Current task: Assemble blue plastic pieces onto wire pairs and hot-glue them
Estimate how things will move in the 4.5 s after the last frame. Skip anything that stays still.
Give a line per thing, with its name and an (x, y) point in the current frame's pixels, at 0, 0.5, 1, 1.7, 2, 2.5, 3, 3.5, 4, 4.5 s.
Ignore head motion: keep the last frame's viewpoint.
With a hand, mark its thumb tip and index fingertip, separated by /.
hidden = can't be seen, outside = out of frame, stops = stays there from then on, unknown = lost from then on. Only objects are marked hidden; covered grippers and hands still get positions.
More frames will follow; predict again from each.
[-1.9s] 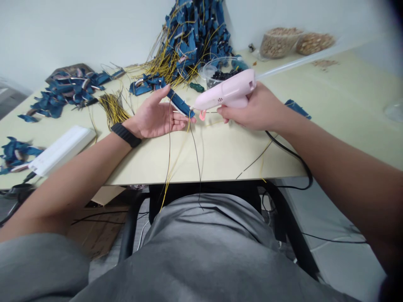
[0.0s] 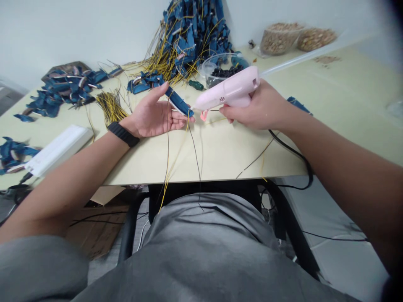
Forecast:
blue plastic piece with wires: (179, 102) (180, 103) (180, 103) (180, 102) (180, 102) (180, 103) (181, 104) (182, 105) (184, 108) (185, 109)
left hand: (174, 85)/(186, 110) (174, 82)/(188, 112) (175, 82)/(187, 112) (175, 83)/(187, 112) (175, 84)/(188, 112) (177, 86)/(186, 112) (179, 92)/(184, 113) (180, 89)/(185, 115) (187, 95)/(187, 119) (187, 94)/(188, 117)
right hand: (223, 112)/(227, 113) (218, 117)/(226, 112) (221, 115)/(228, 113) (226, 115)/(232, 114) (227, 115)/(233, 115) (223, 116)/(228, 111) (219, 114)/(225, 107) (213, 117)/(225, 109) (213, 117)/(225, 114) (210, 118)/(223, 114)

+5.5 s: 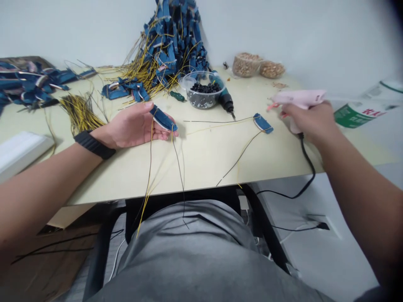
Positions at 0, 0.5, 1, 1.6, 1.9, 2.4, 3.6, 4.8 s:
blue plastic piece with wires: (164, 119) (163, 119) (162, 121) (160, 126) (162, 131) (163, 132) (163, 127) (195, 104)
left hand: (152, 97)/(171, 123) (151, 97)/(171, 124) (149, 100)/(170, 123) (157, 117)/(169, 124) (157, 129)/(171, 129) (158, 130)/(172, 133) (160, 112)/(171, 125) (107, 42)/(136, 87)
right hand: (250, 105)/(269, 110) (281, 126)/(289, 123) (276, 146)/(292, 149) (169, 126)/(168, 128) (167, 131)/(165, 127) (158, 134)/(159, 131) (163, 131)/(171, 129) (196, 108)/(203, 107)

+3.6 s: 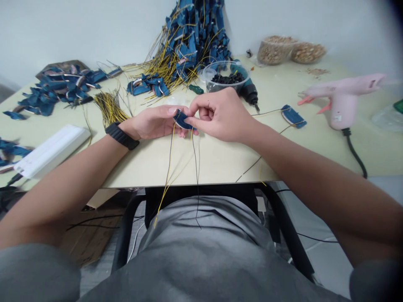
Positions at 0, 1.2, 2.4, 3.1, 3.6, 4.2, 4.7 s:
blue plastic piece with wires: (183, 120) (216, 96) (199, 119) (194, 126) (194, 126) (195, 124) (191, 121)
left hand: (181, 104)/(190, 118) (134, 37)/(159, 81) (205, 134)/(199, 114) (197, 141)/(195, 120) (199, 141)/(195, 122) (196, 141)/(196, 119) (196, 137)/(193, 116)
right hand: (183, 124)/(190, 122) (216, 101)/(224, 99) (202, 117)/(207, 120) (199, 132)/(194, 122) (198, 133)/(192, 123) (270, 92)/(269, 93) (300, 114)/(301, 118)

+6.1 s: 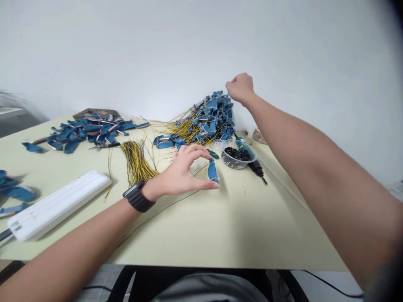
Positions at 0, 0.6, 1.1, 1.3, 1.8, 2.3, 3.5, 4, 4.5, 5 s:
blue plastic piece with wires: (213, 171) (252, 184) (289, 196) (292, 197) (291, 193) (295, 195) stops
left hand: (221, 190)/(212, 163) (254, 200)/(245, 175) (298, 214)/(279, 189) (303, 215)/(282, 193) (299, 209)/(280, 190) (297, 201)/(274, 179) (176, 141)/(180, 139) (176, 147)/(181, 146) (178, 149)/(182, 148) (186, 150)/(181, 154)

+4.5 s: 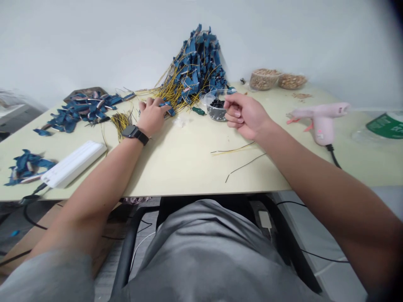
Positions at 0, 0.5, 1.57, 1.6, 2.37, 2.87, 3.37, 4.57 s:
blue plastic piece with white strip: hidden hidden (159, 99) (161, 102) (197, 142) stops
left hand: (165, 113)/(171, 112) (172, 112)/(170, 118) (189, 113)/(183, 105) (193, 116)/(187, 108) (175, 102)/(165, 111) (151, 120)/(153, 121) (139, 119)/(136, 120) unknown
right hand: (219, 97)/(231, 106) (218, 96)/(229, 106) (214, 97)/(231, 107) (214, 98)/(231, 108) (205, 116)/(216, 118) (202, 117)/(216, 117) (205, 119)/(215, 119) (201, 120)/(215, 120)

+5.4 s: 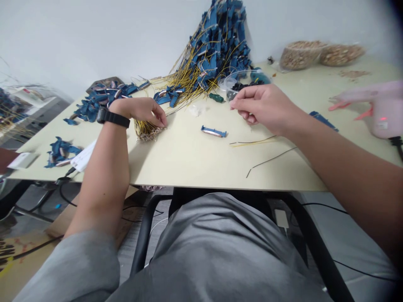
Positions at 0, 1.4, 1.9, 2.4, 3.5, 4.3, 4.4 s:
yellow and black wire pair: hidden (127, 79) hidden hidden hidden (181, 150) (181, 150)
left hand: (163, 127)/(161, 127) (116, 47)/(117, 45) unknown
right hand: (219, 107)/(235, 108) (222, 111)/(233, 112) (226, 112)/(232, 114) (215, 108)/(231, 114) (214, 135)/(214, 133) (219, 122)/(220, 123) (218, 120)/(218, 124)

